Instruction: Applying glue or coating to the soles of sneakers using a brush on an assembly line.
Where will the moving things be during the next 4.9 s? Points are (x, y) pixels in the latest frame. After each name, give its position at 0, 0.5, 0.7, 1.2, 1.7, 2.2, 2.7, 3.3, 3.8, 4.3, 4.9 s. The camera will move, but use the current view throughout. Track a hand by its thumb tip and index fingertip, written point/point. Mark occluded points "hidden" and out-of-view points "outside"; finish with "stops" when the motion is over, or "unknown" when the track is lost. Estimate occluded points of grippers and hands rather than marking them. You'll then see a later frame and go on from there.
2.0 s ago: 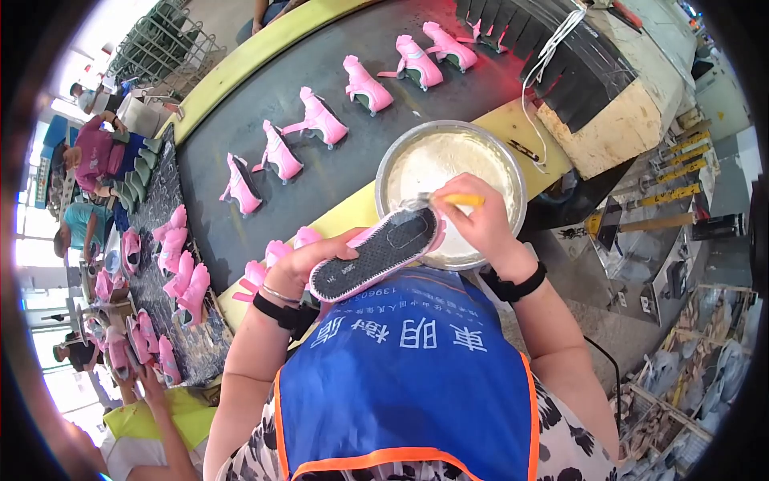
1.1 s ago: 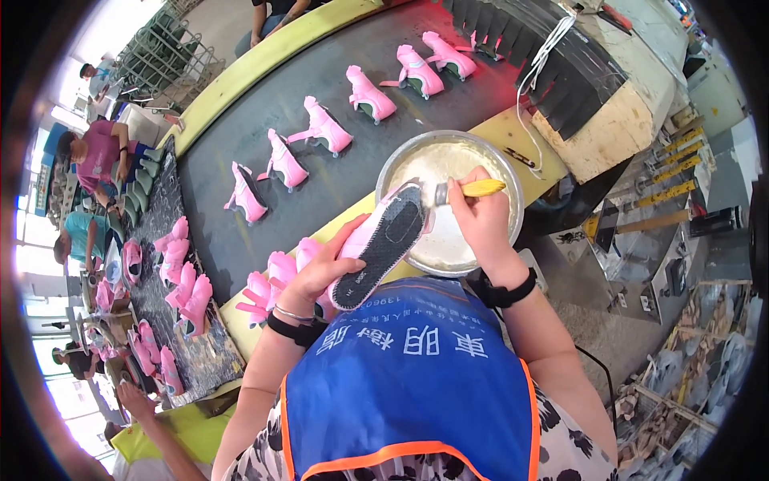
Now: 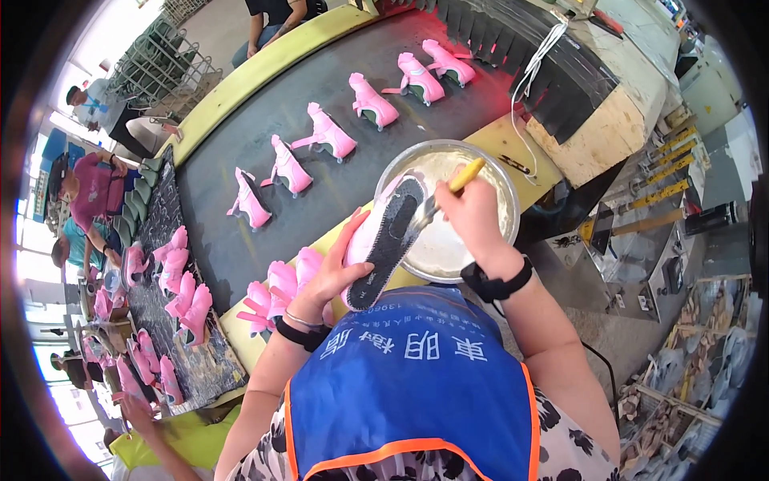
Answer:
yellow-handled glue brush: (447, 190) (449, 207) (418, 177) (424, 180) (432, 187) (383, 185) (405, 190) (456, 208) (452, 218) (470, 213) (440, 240)
pink sneaker: (384, 240) (364, 237) (362, 248) (246, 244) (229, 219) (241, 214) stops
pink sneaker: (196, 313) (196, 313) (196, 313) (196, 313) (196, 313) (203, 315) (233, 331) (232, 328) (220, 283) (359, 261) (390, 265)
left hand: (370, 268)/(367, 213) (350, 264)/(355, 219) (350, 271)/(353, 222) (247, 249)/(262, 244) (249, 232)/(232, 225) (212, 316)/(207, 313) (245, 330)/(223, 323) (233, 325)/(237, 322) (215, 300)/(237, 282) (341, 270)/(351, 238) (370, 265)/(385, 248)
right hand: (432, 191)/(446, 202) (430, 201)/(444, 212) (403, 173)/(417, 184) (424, 171)/(419, 169) (432, 179)/(432, 181) (378, 182)/(384, 187) (401, 186)/(403, 182) (454, 201)/(454, 200) (441, 222)/(451, 218) (456, 216)/(464, 211) (434, 242)/(435, 235)

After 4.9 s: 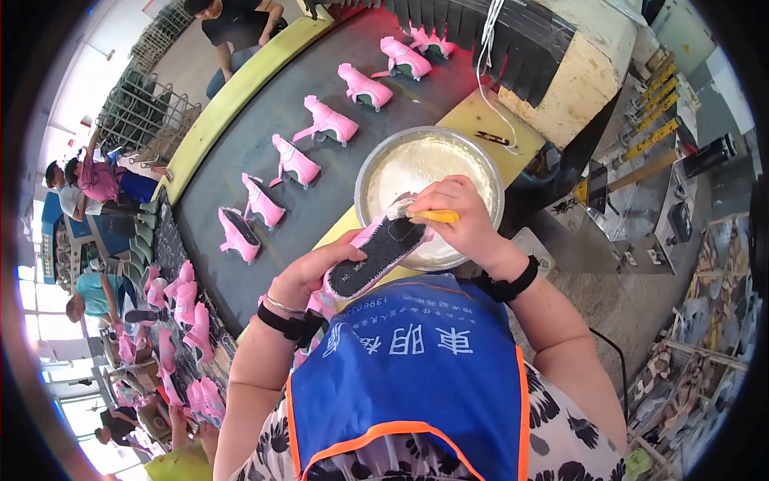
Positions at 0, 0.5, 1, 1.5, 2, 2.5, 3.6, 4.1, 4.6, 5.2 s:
yellow-handled glue brush: (425, 214) (431, 196) (443, 185) (423, 214) (431, 192) (359, 175) (391, 182) (370, 186) (411, 185) (433, 206)
pink sneaker: (377, 250) (371, 253) (371, 252) (362, 235) (356, 239) (315, 258) (230, 247) stops
pink sneaker: (267, 320) (267, 320) (267, 320) (267, 320) (267, 320) (267, 320) (267, 320) (272, 332) (260, 345) (280, 285)
left hand: (361, 255)/(377, 236) (350, 261)/(372, 245) (356, 272)/(362, 233) (354, 261)/(347, 217) (347, 265)/(341, 220) (308, 287)/(305, 240) (254, 294)/(240, 281) (293, 344)/(271, 337) (285, 352)/(260, 354) (273, 304)/(284, 283)
right hand: (419, 218)/(418, 211) (424, 202)/(427, 196) (430, 187)/(438, 188) (408, 215)/(419, 219) (416, 191)/(429, 195) (348, 179)/(354, 178) (380, 182)/(387, 181) (360, 188)/(365, 187) (399, 187)/(405, 186) (427, 208)/(435, 203)

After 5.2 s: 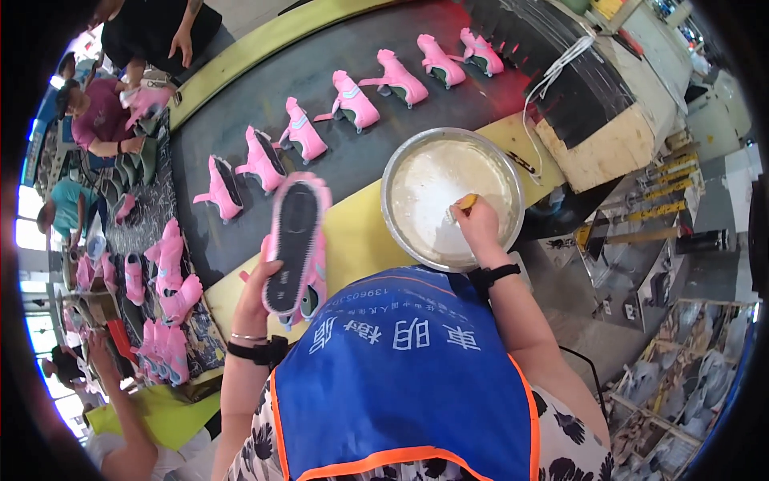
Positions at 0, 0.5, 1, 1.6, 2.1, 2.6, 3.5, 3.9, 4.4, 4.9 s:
yellow-handled glue brush: (461, 206) (472, 213) (477, 204) (471, 194) (454, 221) (471, 172) (435, 229) (481, 202) (499, 194) (476, 185)
pink sneaker: (296, 247) (398, 245) (400, 241) (394, 237) (382, 223) (381, 241) (362, 212) (347, 226) (351, 236) (269, 219)
left hand: (275, 265)/(289, 244) (378, 240)/(395, 224) (364, 230)/(386, 236) (369, 253)/(382, 213) (365, 244)/(366, 194) (356, 256)/(367, 204) (352, 250)/(349, 188) (316, 243)/(324, 226) (321, 247)/(329, 240) (275, 244)/(295, 212)
right hand: (455, 206)/(464, 204) (460, 217)/(463, 203) (463, 210)/(465, 200) (456, 190)/(465, 194) (439, 213)/(447, 219) (459, 172)/(468, 178) (421, 222)/(429, 226) (473, 198)/(480, 202) (476, 184)/(484, 187) (463, 177)/(468, 181)

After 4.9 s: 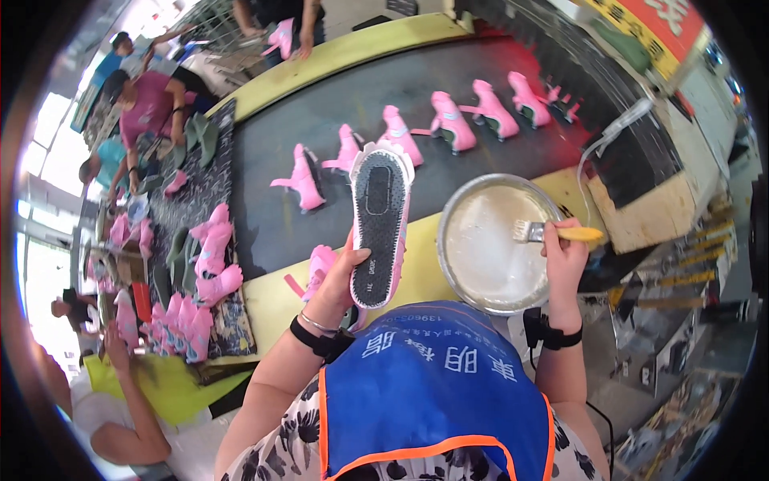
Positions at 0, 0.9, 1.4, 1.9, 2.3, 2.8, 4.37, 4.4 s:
yellow-handled glue brush: (558, 232) (521, 216) (488, 203) (479, 196) (476, 205) (465, 209) (446, 209) (443, 208)
pink sneaker: (380, 225) (274, 206) (279, 200) stops
pink sneaker: (219, 285) (219, 285) (219, 285) (220, 285) (258, 290) (275, 312) stops
pink sneaker: (213, 249) (213, 249) (213, 249) (213, 249) (213, 249) (213, 249) (262, 312) (262, 312)
pink sneaker: (214, 222) (214, 222) (214, 222) (214, 222) (214, 222) (214, 222) (223, 273) (224, 279)
left hand: (367, 251)/(386, 225) (282, 216)/(261, 210) (329, 282)/(318, 278) (217, 293)/(205, 277) (263, 301)/(255, 287) (220, 271)/(210, 246) (231, 283)/(215, 284) (233, 289)/(217, 291)
right hand: (547, 223)/(550, 227) (515, 210)/(518, 215) (481, 198)/(484, 203) (470, 189)/(476, 195) (468, 198)/(474, 203) (457, 203)/(463, 208) (439, 206)/(443, 211) (435, 208)/(439, 212)

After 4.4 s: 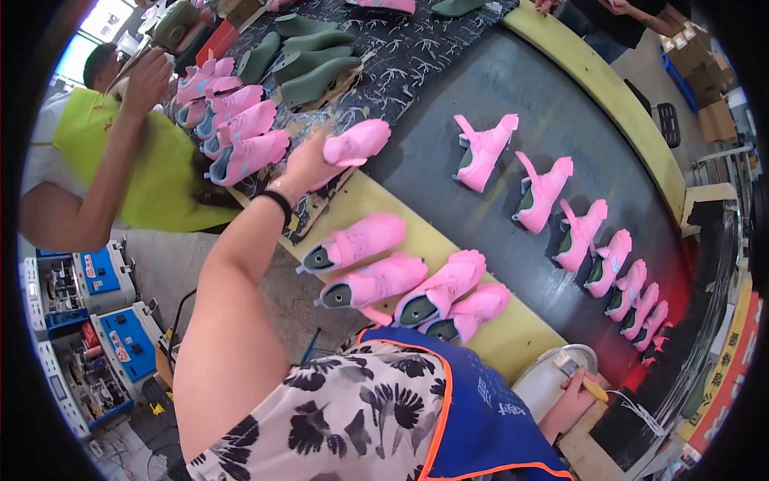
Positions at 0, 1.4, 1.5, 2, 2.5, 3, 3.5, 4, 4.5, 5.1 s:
yellow-handled glue brush: (584, 379) (573, 401) (572, 405) (564, 411) (563, 403) (547, 399) (548, 402) (550, 438) (558, 430) (564, 431)
pink sneaker: (442, 287) (448, 259) (451, 249) (432, 244) (420, 323) (456, 307) (499, 348) (504, 379) (511, 386) (515, 374)
pink sneaker: (351, 146) (355, 249) stops
left hand: (349, 166)/(326, 144) (424, 290)/(423, 254) (430, 283)/(427, 244) (395, 283)/(439, 251) (429, 323)/(434, 315) (449, 343)/(459, 321) (517, 367)/(509, 363) (535, 408)/(523, 395) (538, 414)/(528, 407) (536, 408)/(538, 389)
right hand: (582, 371)/(579, 375) (575, 393)/(573, 396) (573, 398)/(571, 402) (567, 403)/(565, 406) (564, 395)/(562, 399) (545, 394)/(545, 396) (546, 396)/(546, 399) (547, 435)/(555, 436) (558, 426)/(561, 427) (567, 423)/(564, 425)

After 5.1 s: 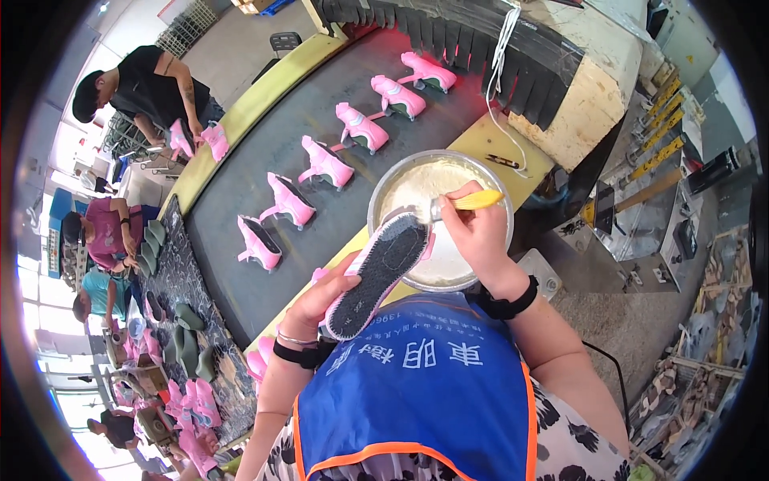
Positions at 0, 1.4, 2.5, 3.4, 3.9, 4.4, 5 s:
yellow-handled glue brush: (463, 203) (437, 191) (372, 225) (450, 208) (441, 220) (391, 216) (430, 219)
pink sneaker: (377, 273) (366, 272) (337, 294) (238, 275) (235, 261) stops
pink sneaker: (294, 348) (294, 348) (294, 348) (294, 348) (294, 348) (287, 345) (284, 333)
pink sneaker: (268, 362) (268, 362) (268, 362) (268, 362) (268, 362) (268, 362) (240, 362)
left hand: (358, 276)/(381, 253) (354, 285)/(363, 249) (321, 292)/(352, 274) (245, 272)/(235, 279) (262, 277)/(246, 277) (310, 349)/(289, 355) (272, 354)/(260, 359)
right hand: (443, 204)/(450, 207) (417, 192)/(430, 198) (364, 241)/(358, 231) (444, 204)/(449, 205) (434, 217)/(439, 215) (385, 214)/(388, 212) (418, 220)/(423, 216)

